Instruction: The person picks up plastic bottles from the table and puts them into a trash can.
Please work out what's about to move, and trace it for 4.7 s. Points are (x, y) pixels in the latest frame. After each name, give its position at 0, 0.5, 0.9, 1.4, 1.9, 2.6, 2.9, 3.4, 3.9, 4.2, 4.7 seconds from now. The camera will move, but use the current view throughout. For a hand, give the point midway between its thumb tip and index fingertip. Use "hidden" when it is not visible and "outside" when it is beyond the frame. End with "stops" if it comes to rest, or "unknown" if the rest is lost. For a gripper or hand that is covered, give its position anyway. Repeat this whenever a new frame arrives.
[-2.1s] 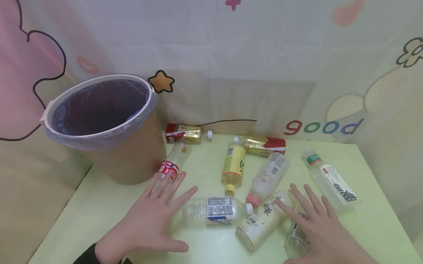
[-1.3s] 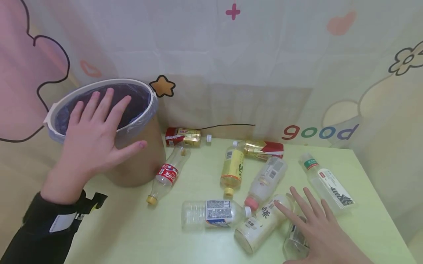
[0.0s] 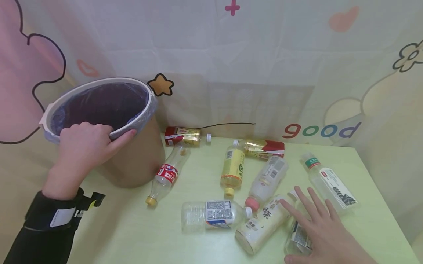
tan trash can with blue liner: (112, 132) (120, 136) (136, 142) (157, 147) (159, 147) (145, 147) (139, 147) stops
gold and red label bottle: (186, 136) (186, 136) (186, 136) (186, 136) (186, 136) (186, 136) (186, 136) (186, 136) (193, 140) (193, 141) (198, 142)
left hand: (127, 142) (135, 149) (149, 159) (167, 168) (168, 166) (151, 166) (144, 167) (148, 172) stops

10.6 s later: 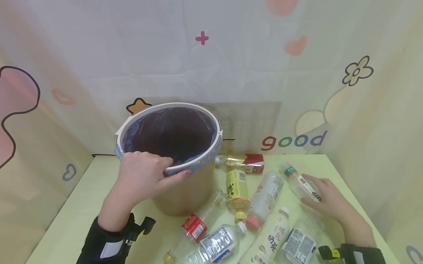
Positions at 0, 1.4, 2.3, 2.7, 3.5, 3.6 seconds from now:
clear bottle with white label and green neck band: (305, 188) (311, 188) (307, 171) (284, 133) (198, 90) (188, 90)
right hand: (299, 183) (307, 179) (303, 167) (284, 133) (208, 97) (201, 97)

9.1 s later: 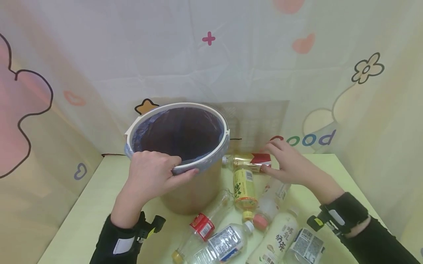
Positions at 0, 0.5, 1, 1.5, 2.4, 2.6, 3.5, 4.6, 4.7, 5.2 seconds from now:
gold and red label bottle: (249, 161) (248, 161) (247, 161) (245, 160) (255, 141) (260, 131) (195, 91) (178, 133) (178, 134) hidden
right hand: (261, 158) (251, 156) (248, 157) (246, 157) (258, 140) (262, 131) (205, 99) (188, 133) stops

